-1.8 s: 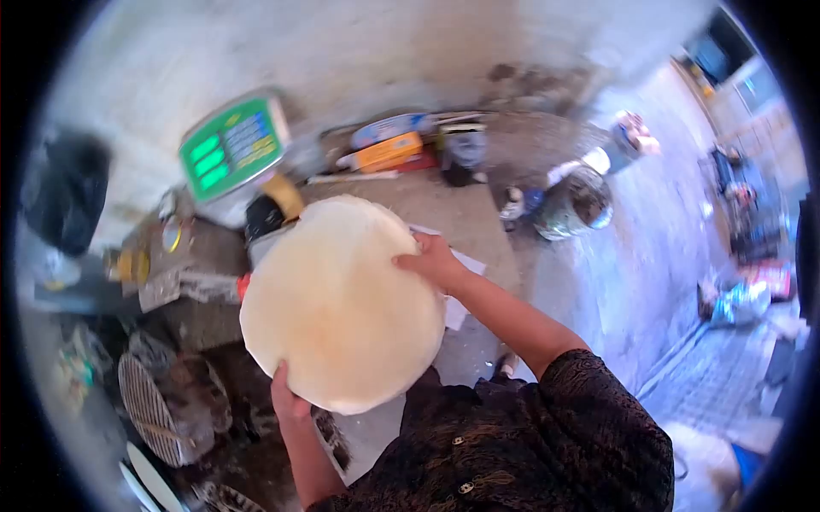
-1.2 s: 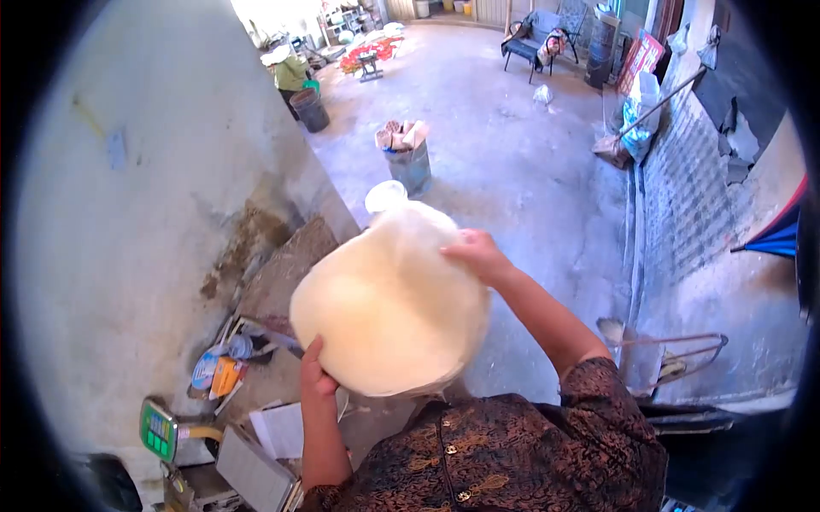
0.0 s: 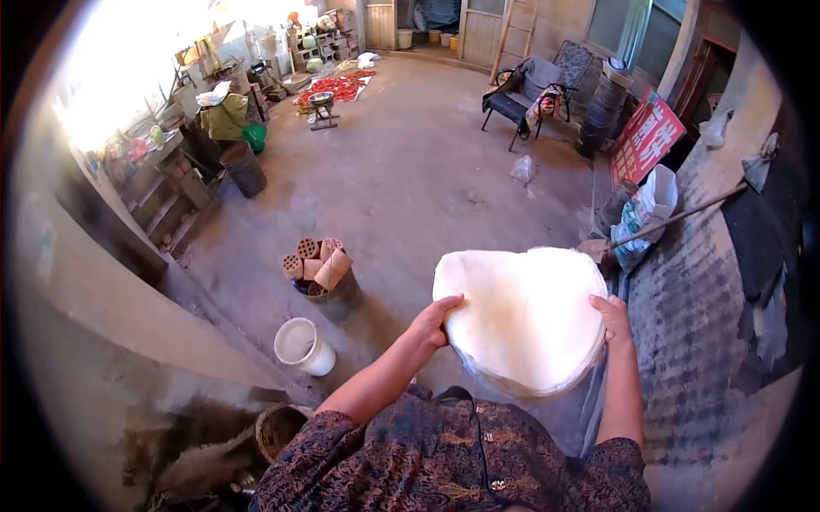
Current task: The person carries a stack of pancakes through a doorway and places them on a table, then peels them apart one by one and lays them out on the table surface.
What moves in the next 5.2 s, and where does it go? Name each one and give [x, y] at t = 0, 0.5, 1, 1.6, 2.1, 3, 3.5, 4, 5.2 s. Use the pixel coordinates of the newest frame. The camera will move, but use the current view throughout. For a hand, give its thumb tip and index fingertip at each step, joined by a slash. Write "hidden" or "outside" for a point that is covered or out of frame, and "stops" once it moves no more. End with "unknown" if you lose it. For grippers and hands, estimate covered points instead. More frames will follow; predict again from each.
stack of round pancakes: [523, 320] [496, 179] [441, 108] [440, 72] [425, 53] [429, 37] [429, 28] [419, 20] [446, 12]
left hand: [464, 296]/[470, 298] [458, 160]/[461, 169] [415, 106]/[417, 110] [421, 70]/[422, 75] [411, 50]/[412, 55] [419, 33]/[420, 36] [419, 27]/[420, 30] [410, 18]/[411, 20] [439, 10]/[440, 12]
right hand: [591, 299]/[588, 293] [539, 164]/[538, 165] [470, 97]/[470, 99] [460, 64]/[461, 66] [442, 48]/[443, 49] [444, 34]/[445, 36] [440, 24]/[441, 27] [427, 18]/[429, 20] [453, 12]/[454, 13]

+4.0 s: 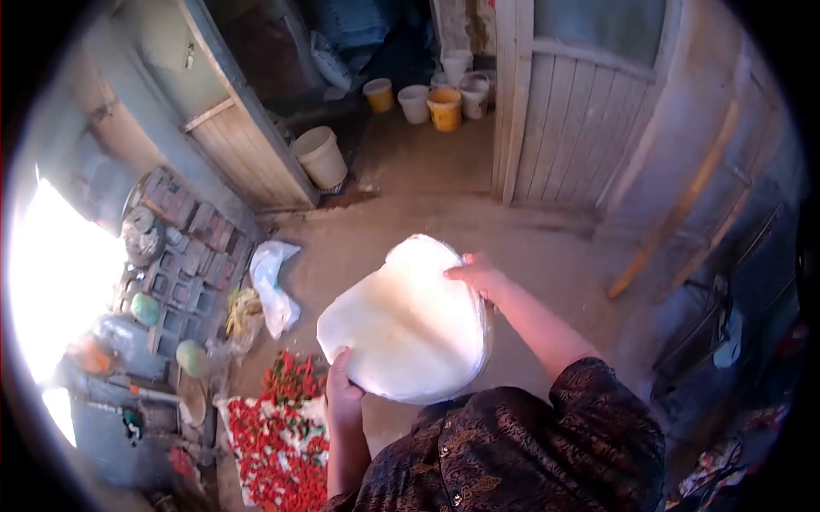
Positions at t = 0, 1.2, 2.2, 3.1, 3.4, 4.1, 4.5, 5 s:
stack of round pancakes: [405, 323] [415, 77] [533, 52] [618, 63] [643, 71] [679, 87] [703, 100] [719, 106]
left hand: [348, 349]/[357, 336] [385, 64]/[392, 69] [516, 29]/[519, 35] [607, 44]/[609, 49] [635, 52]/[637, 57] [673, 70]/[674, 74] [699, 82]/[699, 86] [715, 91]/[715, 95]
right hand: [445, 273]/[452, 264] [435, 56]/[438, 59] [551, 39]/[554, 44] [632, 55]/[633, 58] [656, 64]/[657, 68] [692, 83]/[692, 86] [714, 96]/[715, 98] [730, 104]/[730, 106]

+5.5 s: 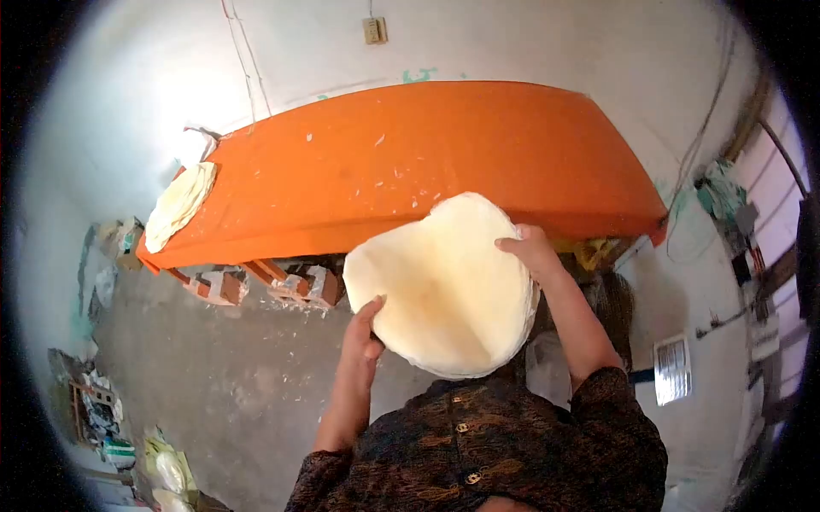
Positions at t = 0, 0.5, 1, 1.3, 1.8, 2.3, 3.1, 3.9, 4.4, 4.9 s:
stack of round pancakes: [442, 289] [397, 140] [390, 160] [390, 160] [390, 160] [390, 161] [402, 159] [398, 160] [398, 160] [404, 170]
thin round pancake: hidden hidden hidden hidden [388, 154] [390, 156] [504, 88] [467, 92] [399, 158] [427, 116]
left hand: [380, 296]/[386, 289] [352, 150]/[360, 153] [355, 199]/[372, 190] [358, 193]/[368, 188] [363, 182]/[377, 185] [371, 183]/[380, 190] [373, 176]/[379, 186] [369, 179]/[379, 189] [362, 181]/[378, 184] [372, 187]/[379, 192]
right hand: [497, 241]/[497, 236] [433, 76]/[435, 76] [386, 176]/[380, 154] [382, 180]/[370, 163] [381, 161]/[380, 157] [381, 164]/[383, 161] [531, 59]/[532, 61] [456, 72]/[460, 72] [397, 164]/[400, 164] [457, 87]/[456, 91]

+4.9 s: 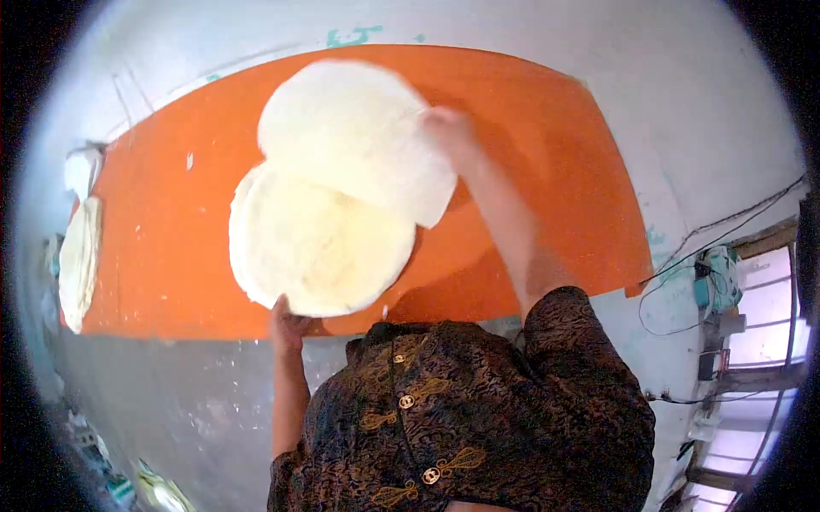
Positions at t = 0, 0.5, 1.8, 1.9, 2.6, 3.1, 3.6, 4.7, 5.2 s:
stack of round pancakes: [322, 241] [325, 228] [320, 237] [321, 238] [322, 227] [319, 230] [307, 233] [324, 227] [319, 230]
thin round pancake: [356, 136] [561, 105] stops
thin round pancake: hidden hidden [314, 201] [319, 191] [591, 170] stops
thin round pancake: hidden hidden hidden hidden hidden hidden [272, 247] [499, 85] [475, 81]
right hand: [420, 118]/[415, 122] [543, 153]/[542, 156] [327, 257]/[329, 255] [353, 199]/[350, 197] [600, 221]/[597, 221] [330, 297]/[318, 267] [316, 304]/[312, 287] [545, 103]/[546, 107] [345, 262]/[336, 234]

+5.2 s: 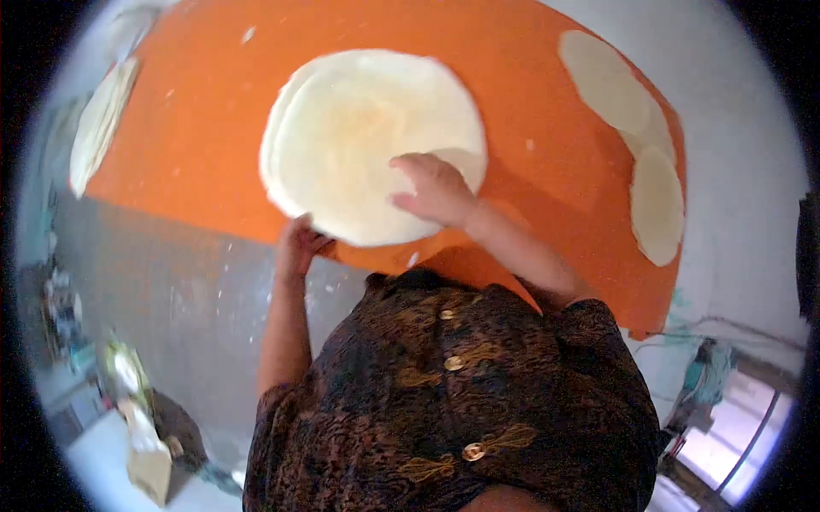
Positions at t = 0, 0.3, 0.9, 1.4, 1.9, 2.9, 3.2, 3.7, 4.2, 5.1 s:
stack of round pancakes: [373, 147] [353, 148] [359, 156] [372, 143] [361, 143] [348, 153] [353, 153] [370, 143] [373, 145] [341, 148]
thin round pancake: hidden hidden [392, 91] [600, 119] [593, 121] stops
thin round pancake: hidden hidden hidden hidden hidden [352, 132] [355, 124] [619, 143] [592, 239] [592, 239]
right hand: [396, 198]/[396, 163] [349, 242]/[343, 208] [454, 95]/[451, 99] [628, 174]/[626, 176] [346, 240]/[338, 201] [350, 209]/[360, 207] [349, 183]/[353, 176] [663, 230]/[661, 223] [591, 246]/[605, 238] [329, 211]/[340, 208]

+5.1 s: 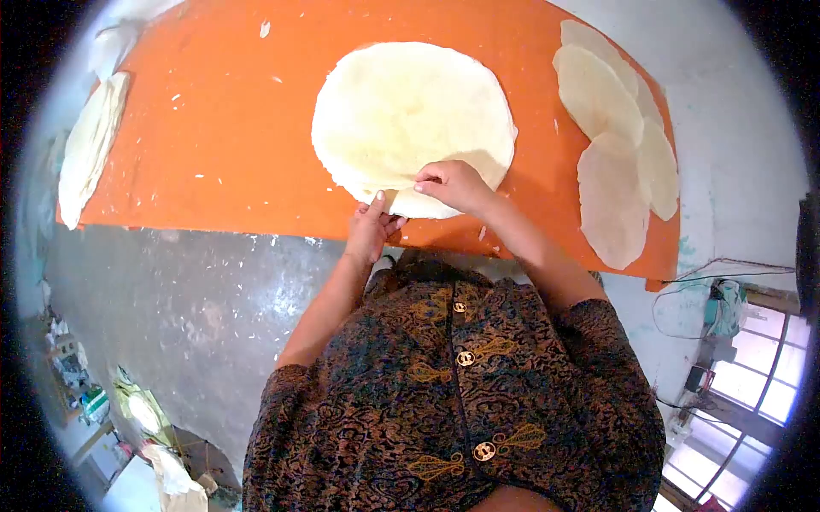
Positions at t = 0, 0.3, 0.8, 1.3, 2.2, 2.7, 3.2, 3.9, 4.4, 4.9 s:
stack of round pancakes: [414, 129] [417, 128] [418, 128] [419, 127] [424, 123] [431, 122] [366, 125] [340, 133] [358, 137] [357, 137]
thin round pancake: [414, 120] [415, 120] [415, 120] [416, 118] outside [541, 34] stops
thin round pancake: hidden hidden hidden hidden hidden hidden hidden [344, 105] [532, 57] [570, 110]
left hand: [381, 192]/[388, 196] [382, 194]/[389, 194] [374, 191]/[385, 191] [379, 192]/[389, 189] [378, 184]/[382, 182] [371, 175]/[383, 170] [300, 152]/[307, 148] [280, 162]/[291, 158] [283, 176]/[296, 176] [269, 178]/[292, 172]
right hand: [417, 187]/[422, 186] [417, 190]/[422, 182] [423, 184]/[423, 177] [424, 184]/[420, 173] [613, 22]/[618, 24] [534, 92]/[535, 81] [420, 153]/[426, 134] [322, 159]/[328, 157] [607, 87]/[605, 90] [492, 136]/[500, 127]

